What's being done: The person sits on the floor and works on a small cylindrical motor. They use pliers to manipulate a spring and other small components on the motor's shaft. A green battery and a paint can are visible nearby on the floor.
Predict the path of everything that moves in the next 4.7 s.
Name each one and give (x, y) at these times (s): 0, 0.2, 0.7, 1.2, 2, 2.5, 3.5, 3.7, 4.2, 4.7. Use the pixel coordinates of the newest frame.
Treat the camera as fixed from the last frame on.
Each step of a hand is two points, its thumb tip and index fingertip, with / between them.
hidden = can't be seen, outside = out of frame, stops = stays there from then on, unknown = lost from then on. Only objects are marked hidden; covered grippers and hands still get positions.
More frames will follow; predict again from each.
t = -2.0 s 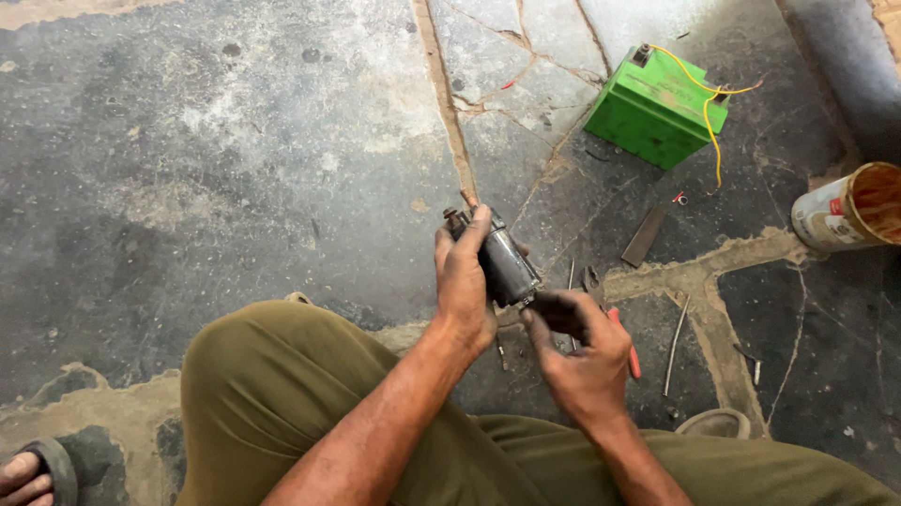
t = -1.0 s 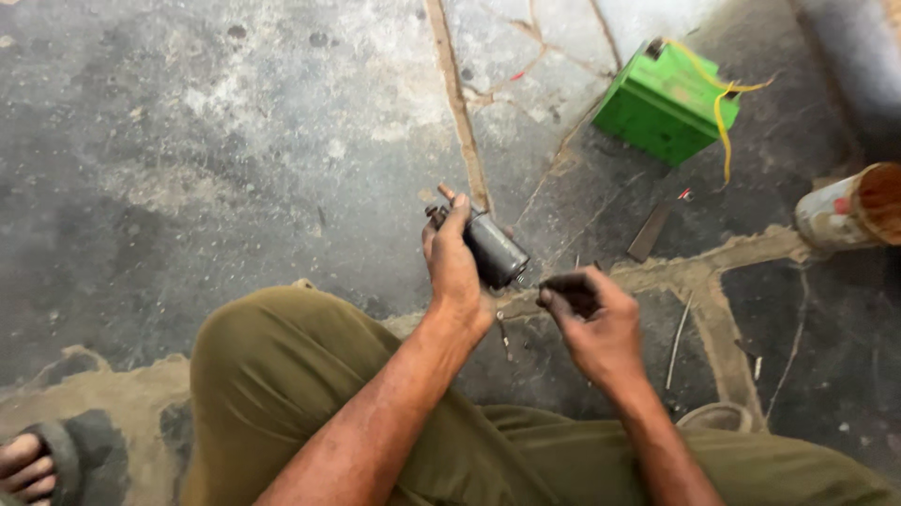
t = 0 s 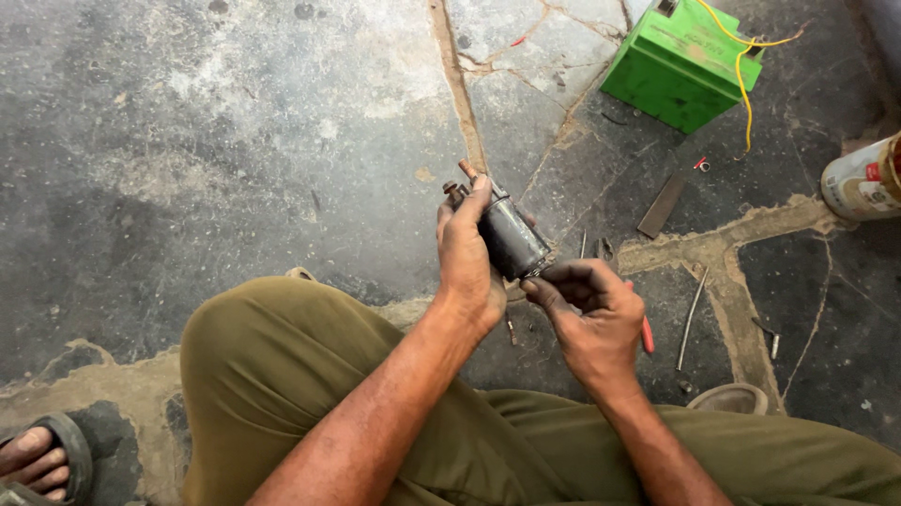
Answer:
black cylindrical motor: (505, 231) (503, 230) (505, 231) (513, 225) (536, 219) (546, 211) (560, 208) (563, 208) (568, 211) (570, 214)
small metal coil spring: (535, 273) (537, 269) (539, 266) (545, 262) (578, 251) (584, 239) (588, 244) (589, 245) stops
left hand: (480, 179)/(482, 191) (478, 179)/(479, 190) (476, 178)/(478, 191) (496, 180)/(483, 189) (555, 239)/(503, 171) (588, 262)/(518, 153) (590, 265)/(546, 152) (588, 265)/(547, 152) (588, 267)/(552, 152) (586, 266)/(540, 160)
right hand: (536, 285)/(548, 273) (536, 287)/(549, 265) (538, 285)/(549, 268) (546, 280)/(556, 263) (578, 269)/(593, 252) (589, 264)/(600, 243) (604, 266)/(609, 247) (604, 266)/(611, 247) (605, 263)/(623, 239) (605, 263)/(618, 232)

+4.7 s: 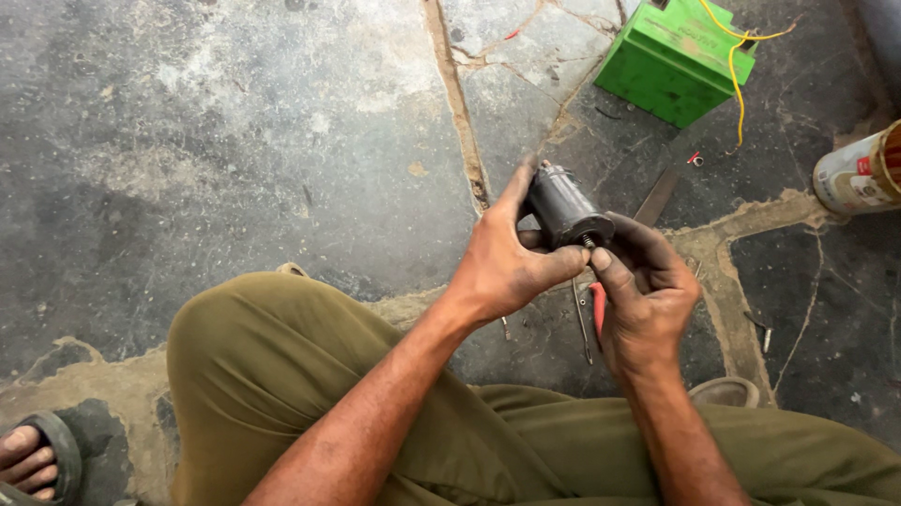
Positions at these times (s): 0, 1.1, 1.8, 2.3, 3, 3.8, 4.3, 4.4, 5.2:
black cylindrical motor: (565, 205) (558, 207) (537, 184) (545, 181) (479, 168) (468, 195) (451, 186) (454, 187) (458, 187)
red-handled pliers: (597, 291) (597, 291) (597, 291) (597, 291) (597, 291) (602, 278) (500, 305) stops
small metal coil spring: (588, 242) hidden (567, 222) (581, 229) (590, 238) (541, 325) stops
left hand: (581, 255)/(534, 152) (584, 260)/(534, 160) (562, 233)/(506, 152) (556, 225)/(509, 151) (479, 176)/(433, 137) (442, 159)/(445, 156) (420, 144)/(428, 142) (422, 143)/(430, 140) (432, 143)/(442, 140)
right hand: (600, 254)/(613, 222) (595, 255)/(610, 235) (610, 242)/(626, 224) (598, 248)/(617, 230) (603, 262)/(610, 249) (606, 298)/(629, 276) (516, 326)/(500, 312) (510, 328)/(492, 315) (519, 318)/(501, 318)

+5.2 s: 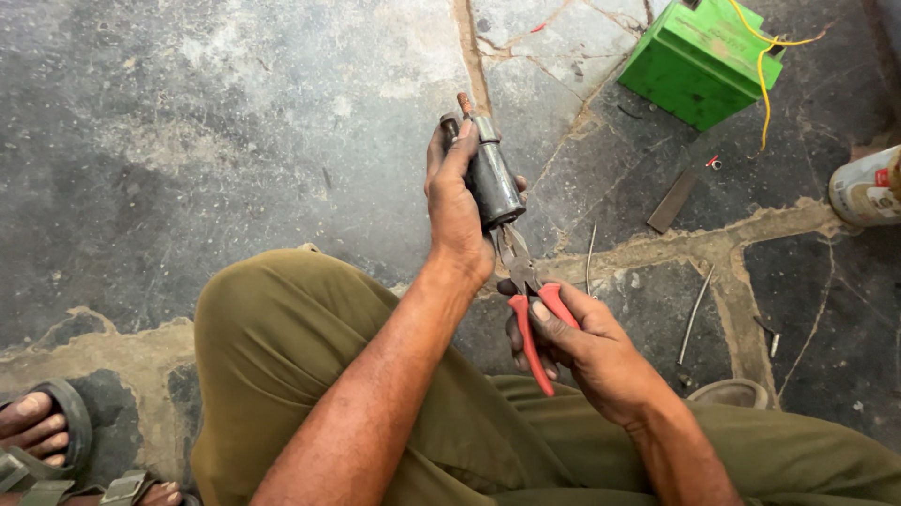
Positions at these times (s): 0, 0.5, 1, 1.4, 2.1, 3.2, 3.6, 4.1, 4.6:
black cylindrical motor: (487, 173) (491, 182) (483, 201) (488, 214) (482, 222) (487, 226) (496, 226) (496, 228) (504, 226)
red-handled pliers: (528, 288) (533, 288) (574, 299) (699, 286) (708, 290) stops
small metal coil spring: (553, 318) (553, 318) (553, 318) (553, 318) (541, 317) (544, 262) (535, 266) (509, 253) (501, 240)
left hand: (465, 127)/(474, 124) (474, 133)/(471, 130) (470, 146)/(451, 141) (467, 162)/(476, 166) (456, 176)/(466, 183) (464, 180)/(475, 190) (475, 182)/(487, 196) (484, 190)/(458, 187) (482, 185)/(497, 196)
right hand: (537, 309)/(518, 307) (532, 317)/(530, 300) (556, 332)/(561, 290) (654, 303)/(673, 294) (577, 321)/(570, 310) (570, 285)/(581, 269) (551, 291)/(565, 269) (570, 277)/(584, 256) (584, 325)/(569, 287)

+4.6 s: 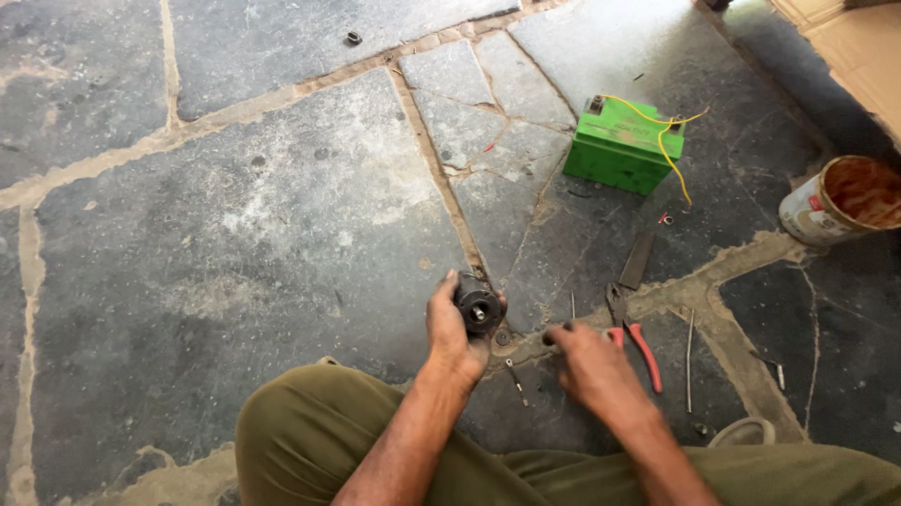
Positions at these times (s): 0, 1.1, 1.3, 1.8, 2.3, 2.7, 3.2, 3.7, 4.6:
black cylindrical motor: (477, 302) (496, 277) (489, 280) (495, 282) (485, 281) (503, 285) (495, 283) (494, 283) (511, 274)
small metal coil spring: (480, 313) (530, 322) (526, 321) (531, 319) (520, 319) (540, 323) (528, 318) (529, 315) (541, 304)
left hand: (449, 275)/(466, 279) (517, 274)/(428, 229) (513, 275)/(421, 232) (515, 278)/(427, 230) (502, 275)/(421, 231) (518, 275)/(428, 232) (505, 273)/(437, 229) (504, 272)/(446, 232) (532, 311)/(480, 229)
right hand: (571, 369)/(550, 338) (530, 332)/(529, 317) (532, 331)/(534, 313) (534, 331)/(535, 313) (534, 329)/(531, 311) (542, 330)/(543, 314) (535, 329)/(538, 312) (534, 327)/(538, 311) (546, 317)/(552, 302)

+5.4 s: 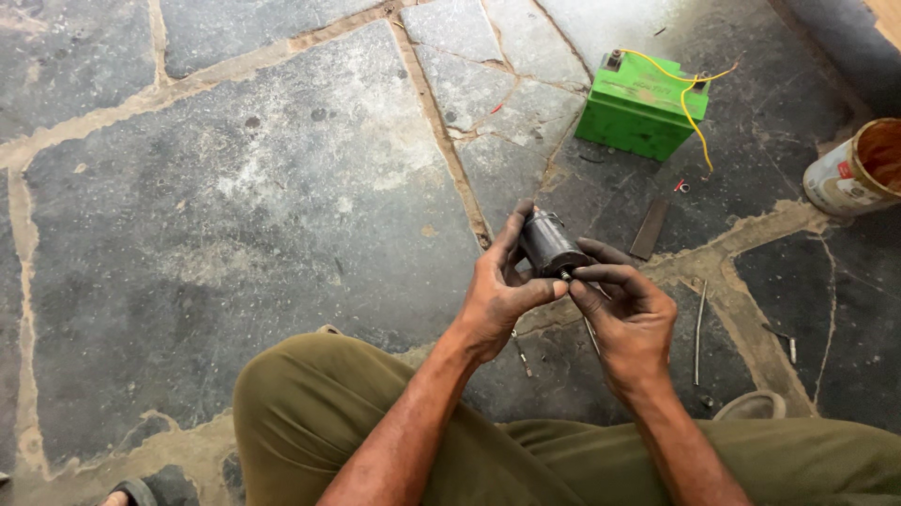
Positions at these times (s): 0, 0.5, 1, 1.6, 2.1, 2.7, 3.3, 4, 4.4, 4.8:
black cylindrical motor: (550, 243) (556, 245) (550, 245) (552, 253) (550, 254) (542, 245) (528, 243) (482, 241) (466, 270) (490, 276)
small metal coil spring: (566, 275) (568, 273) (565, 274) (568, 282) (566, 278) (564, 274) (562, 274) (534, 288) (547, 345) hidden
left hand: (561, 286)/(530, 202) (563, 287)/(533, 205) (561, 286)/(533, 214) (564, 293)/(533, 214) (562, 296)/(534, 212) (561, 283)/(517, 211) (528, 258)/(488, 211) (462, 222)/(446, 211) (436, 228)/(454, 239) (465, 235)/(476, 249)
right hand: (574, 288)/(580, 272) (582, 283)/(593, 242) (576, 283)/(587, 247) (578, 287)/(589, 253) (575, 293)/(587, 257) (576, 280)/(587, 250) (557, 292)/(566, 269) (553, 298)/(553, 285) (568, 344)/(559, 317) (526, 317)/(530, 297)

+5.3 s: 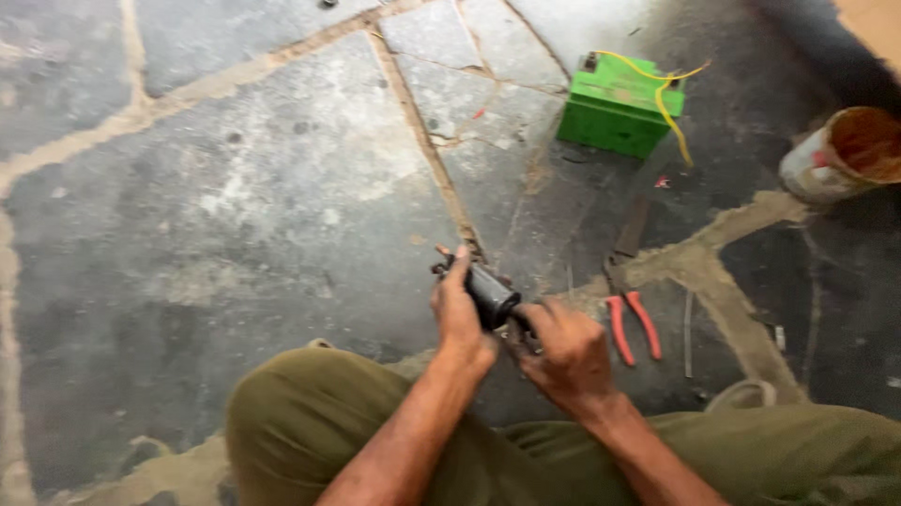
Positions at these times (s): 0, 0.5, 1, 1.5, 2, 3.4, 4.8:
black cylindrical motor: (484, 291) (486, 292) (456, 280) (459, 271) (424, 256) (432, 267) (430, 265)
red-handled pliers: (622, 292) (622, 292) (613, 288) (610, 280) (499, 333) (490, 348) (625, 303)
left hand: (461, 253)/(472, 266) (462, 249)/(479, 266) (421, 232)/(459, 247) (442, 232)/(437, 217) (382, 217)/(406, 218) (430, 216)/(421, 230) (415, 218)/(414, 224)
right hand: (516, 332)/(522, 312) (514, 325)/(523, 316) (615, 334)/(631, 290) (592, 301)/(605, 291) (509, 357)/(494, 353) (500, 376)/(499, 333) (566, 357)/(544, 333)

